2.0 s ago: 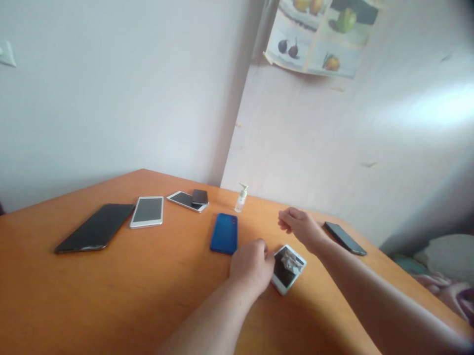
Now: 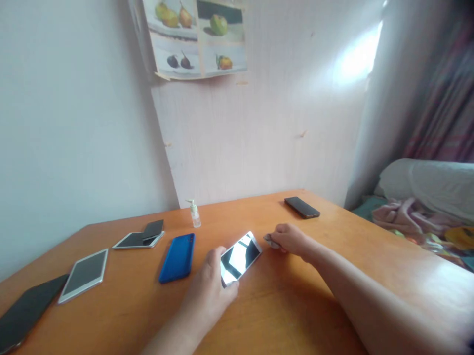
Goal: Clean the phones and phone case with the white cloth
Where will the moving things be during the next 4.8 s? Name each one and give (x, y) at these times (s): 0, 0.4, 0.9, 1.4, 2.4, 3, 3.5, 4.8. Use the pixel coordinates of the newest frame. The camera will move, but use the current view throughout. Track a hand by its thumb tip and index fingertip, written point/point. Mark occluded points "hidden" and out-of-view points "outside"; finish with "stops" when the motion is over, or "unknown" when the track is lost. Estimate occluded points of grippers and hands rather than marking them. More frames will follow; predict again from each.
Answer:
white smartphone: (240, 258) (257, 254) (260, 253) (263, 251) (262, 251) (262, 251) (262, 252) (259, 253)
right hand: (271, 238)/(277, 243) (268, 240)/(275, 241) (258, 247)/(255, 245) (268, 254)/(260, 233) (258, 276)/(241, 243) (260, 277)/(245, 243) (254, 287)/(234, 254) (263, 290)/(245, 259)

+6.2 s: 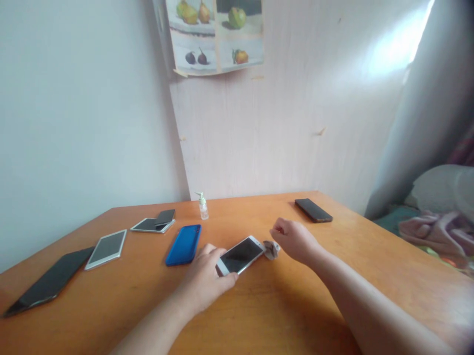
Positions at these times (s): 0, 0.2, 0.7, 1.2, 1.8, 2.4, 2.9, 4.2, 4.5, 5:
white smartphone: (241, 257) (235, 259) (221, 259) (221, 259) (221, 259) (220, 267) (213, 270) (213, 271) (212, 271) (217, 262)
small white cloth: (271, 249) (270, 253) (259, 240) (248, 259) (233, 253) (252, 246) (248, 245) (242, 242) (237, 244) (221, 259)
left hand: (232, 274)/(231, 257) (233, 275)/(231, 259) (234, 259)/(231, 244) (244, 264)/(242, 263) (235, 254)/(231, 251) (238, 282)/(221, 265) (237, 282)/(222, 266) (238, 282)/(223, 266) (238, 280)/(223, 266) (236, 278)/(223, 263)
right hand: (275, 231)/(277, 237) (268, 243)/(273, 241) (261, 234)/(263, 243) (248, 254)/(246, 251) (238, 257)/(233, 259) (254, 247)/(251, 251) (252, 260)/(246, 247) (245, 259)/(243, 243) (241, 262)/(237, 248) (231, 278)/(222, 261)

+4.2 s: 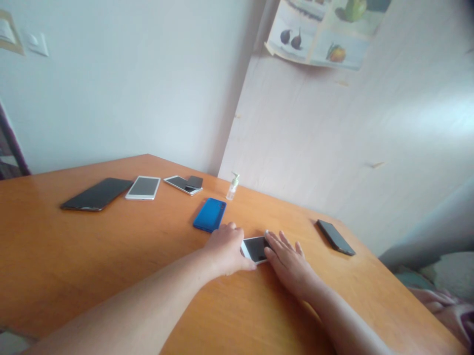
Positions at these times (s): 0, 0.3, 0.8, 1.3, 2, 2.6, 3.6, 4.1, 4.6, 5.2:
white smartphone: (258, 249) (257, 249) (265, 244) (257, 249) (258, 251) (261, 248) (271, 246) stops
small white cloth: (267, 235) (263, 235) (248, 241) (256, 236) (256, 236) (265, 236) (262, 252) (267, 250) (264, 248) (246, 249)
left hand: (256, 268)/(243, 248) (257, 267)/(243, 248) (256, 264)/(244, 246) (253, 263)/(249, 234) (254, 265)/(248, 226) (254, 267)/(250, 236) (254, 266)/(250, 242) (253, 267)/(250, 242) (251, 265)/(251, 241) (253, 264)/(250, 230)
right hand: (266, 251)/(264, 236) (263, 252)/(258, 238) (255, 263)/(246, 243) (257, 255)/(250, 241) (260, 251)/(253, 239) (266, 256)/(261, 239) (272, 282)/(262, 253) (279, 278)/(263, 254) (269, 268)/(256, 253) (255, 267)/(243, 248)

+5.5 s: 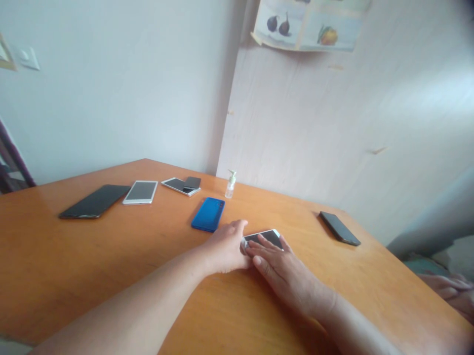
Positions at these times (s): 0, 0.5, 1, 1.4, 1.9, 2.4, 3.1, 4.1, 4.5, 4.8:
small white cloth: (244, 247) (252, 237) (250, 235) (262, 229) (251, 233) (252, 235) (282, 238) (254, 247) (253, 243) (272, 239)
left hand: (254, 261)/(247, 224) (252, 260)/(247, 222) (250, 257)/(248, 223) (248, 256)/(246, 224) (245, 255)/(245, 223) (245, 255)/(246, 227) (249, 256)/(249, 235) (249, 257)/(249, 235) (250, 258)/(248, 230) (252, 260)/(249, 231)
right hand: (255, 260)/(240, 245) (259, 251)/(251, 238) (256, 252)/(250, 234) (261, 248)/(257, 232) (256, 251)/(248, 234) (254, 258)/(250, 235) (267, 265)/(274, 243) (257, 275)/(253, 254) (256, 273)/(249, 245) (264, 254)/(264, 241)

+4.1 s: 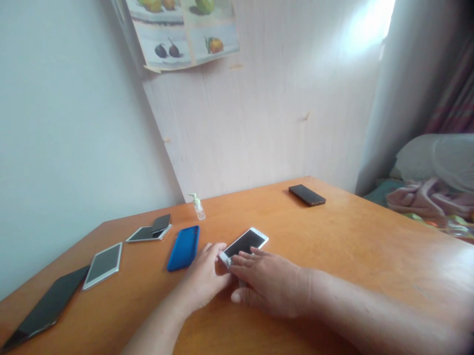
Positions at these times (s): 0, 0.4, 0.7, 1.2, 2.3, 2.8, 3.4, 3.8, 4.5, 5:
white smartphone: (244, 247) (243, 245) (239, 250) (240, 248) (232, 251) (237, 248) (234, 254) (232, 254) (235, 253) (236, 252)
small white cloth: (230, 262) (227, 260) (247, 243) (236, 248) (232, 247) (228, 249) (241, 235) (236, 239) (246, 248) (255, 253)
left hand: (234, 272)/(229, 249) (235, 271)/(226, 245) (238, 273)/(228, 245) (238, 272)/(228, 245) (237, 272)/(222, 236) (238, 271)/(224, 239) stops
right hand: (236, 291)/(233, 268) (233, 290)/(227, 261) (241, 263)/(243, 247) (239, 267)/(234, 248) (236, 264)/(233, 245) (236, 267)/(231, 247) (243, 250)/(238, 237) (240, 256)/(235, 243) (246, 269)/(244, 245) (258, 269)/(252, 250)

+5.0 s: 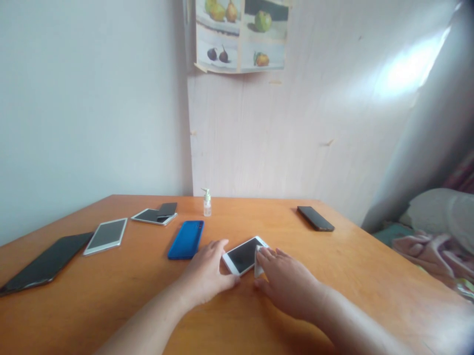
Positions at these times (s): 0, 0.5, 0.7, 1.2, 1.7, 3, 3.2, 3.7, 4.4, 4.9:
white smartphone: (245, 255) (247, 255) (246, 254) (250, 258) (250, 258) (260, 258) (261, 258) (262, 259) (265, 259) (268, 258)
small white cloth: (258, 262) (251, 262) (247, 259) (250, 259) (240, 244) (229, 259) (227, 261) (227, 259) (229, 254) hidden
left hand: (236, 277)/(231, 243) (236, 277)/(231, 243) (237, 277)/(230, 243) (236, 256)/(233, 236) (231, 250)/(231, 252) (231, 262)/(226, 271) (230, 262)/(229, 264) (230, 262)/(229, 266) (233, 254)/(233, 257) (253, 272)/(240, 248)
right hand: (259, 280)/(255, 259) (257, 272)/(254, 267) (255, 265)/(249, 269) (258, 246)/(260, 245) (271, 240)/(267, 233) (261, 269)/(256, 247) (260, 268)/(259, 251) (260, 271)/(257, 251) (263, 273)/(259, 252) (262, 272)/(260, 254)

